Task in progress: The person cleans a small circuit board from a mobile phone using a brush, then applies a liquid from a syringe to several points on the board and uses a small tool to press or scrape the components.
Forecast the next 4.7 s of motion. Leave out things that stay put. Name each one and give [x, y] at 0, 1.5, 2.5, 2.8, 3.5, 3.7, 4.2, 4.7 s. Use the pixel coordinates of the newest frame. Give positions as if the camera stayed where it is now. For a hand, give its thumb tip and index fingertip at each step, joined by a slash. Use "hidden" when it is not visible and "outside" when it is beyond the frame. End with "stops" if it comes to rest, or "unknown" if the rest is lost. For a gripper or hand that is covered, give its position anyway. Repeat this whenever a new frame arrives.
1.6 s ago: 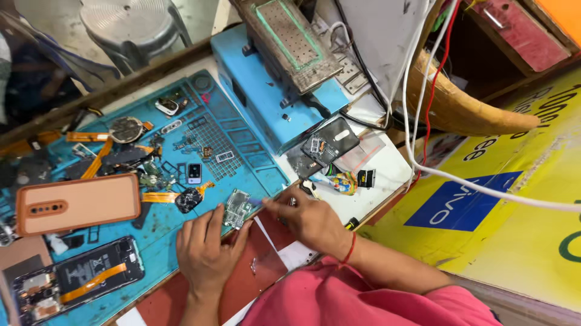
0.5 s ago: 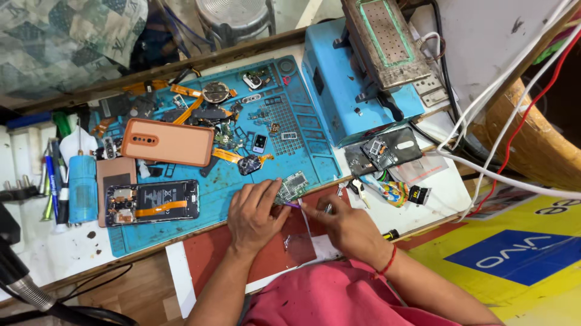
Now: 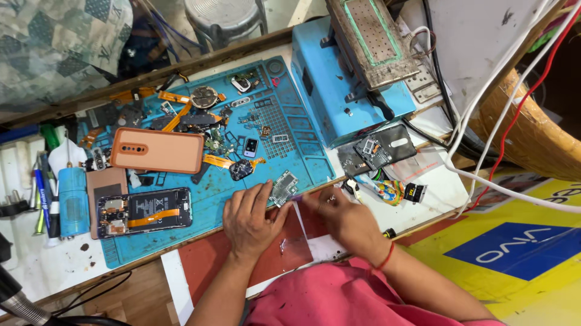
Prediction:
small green circuit board: [283, 188] [289, 185] [293, 185] [293, 186] [292, 189] [291, 191] [290, 188] [288, 209]
purple-handled brush: [298, 198] [310, 188] [307, 196] [303, 198] [315, 195] [308, 185] [311, 201] [309, 213]
left hand: [288, 203]/[269, 181] [296, 198]/[273, 176] [299, 199]/[277, 177] [298, 200]/[276, 176] [300, 200]/[279, 179] [299, 203]/[279, 183] [298, 199]/[277, 178] [295, 213]/[282, 183]
right hand: [331, 217]/[304, 198] [338, 212]/[313, 192] [339, 211]/[316, 189] [340, 214]/[315, 196] [342, 218]/[323, 196] [338, 217]/[320, 193] [339, 220]/[319, 196] [340, 223]/[316, 212]

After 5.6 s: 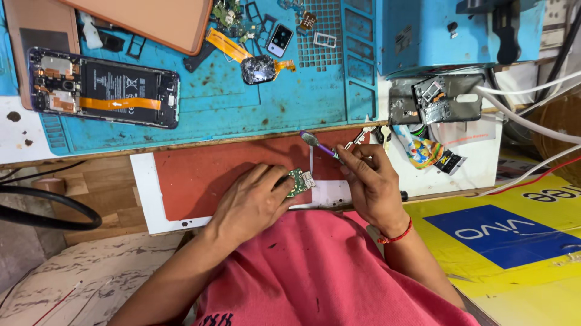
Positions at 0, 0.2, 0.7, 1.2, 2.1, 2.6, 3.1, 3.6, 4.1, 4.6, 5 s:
small green circuit board: [296, 183] [292, 187] [305, 183] [310, 120] [307, 111] stops
purple-handled brush: [327, 150] [333, 153] [346, 156] [320, 140] [330, 123] [324, 131] [306, 136] [306, 132] [329, 121] [323, 127] [331, 131]
left hand: [292, 201]/[290, 180] [288, 201]/[289, 178] [290, 192]/[296, 182] [302, 139]/[294, 102] [304, 136]/[286, 95] [302, 131]/[282, 94] stops
right hand: [347, 168]/[340, 149] [348, 169]/[344, 152] [356, 168]/[357, 151] [350, 172]/[334, 144] [355, 161]/[336, 126] [351, 156]/[332, 125] [346, 165]/[322, 136] [348, 162]/[322, 130] [354, 159]/[335, 126] [343, 168]/[332, 127] [346, 164]/[336, 126]

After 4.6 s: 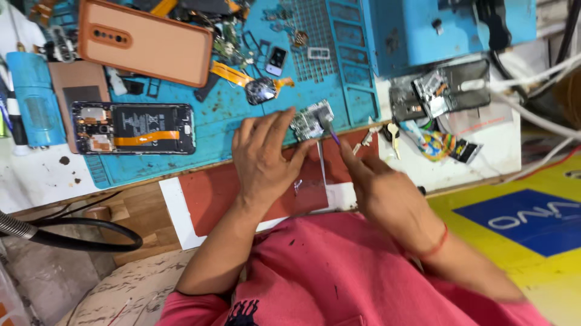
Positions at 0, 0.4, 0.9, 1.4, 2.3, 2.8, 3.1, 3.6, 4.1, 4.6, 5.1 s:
purple-handled brush: [335, 136] [343, 139] [336, 132] [339, 127] [331, 135] [336, 131] [338, 123] [337, 117] stops
left hand: [315, 139]/[293, 106] [313, 138]/[294, 108] [315, 137]/[297, 105] [314, 138]/[295, 107] [313, 139]/[294, 112] [313, 138]/[297, 112] [310, 141]/[293, 116] [302, 140]/[293, 113] [305, 133]/[288, 104] stops
right hand: [359, 174]/[344, 135] [360, 169]/[346, 134] [365, 161]/[346, 127] [368, 163]/[343, 128] [367, 166]/[341, 136] [365, 164]/[343, 134] [362, 162]/[337, 134] [364, 156]/[343, 126] [364, 156]/[342, 124] [362, 159]/[341, 125] [360, 155]/[338, 123]

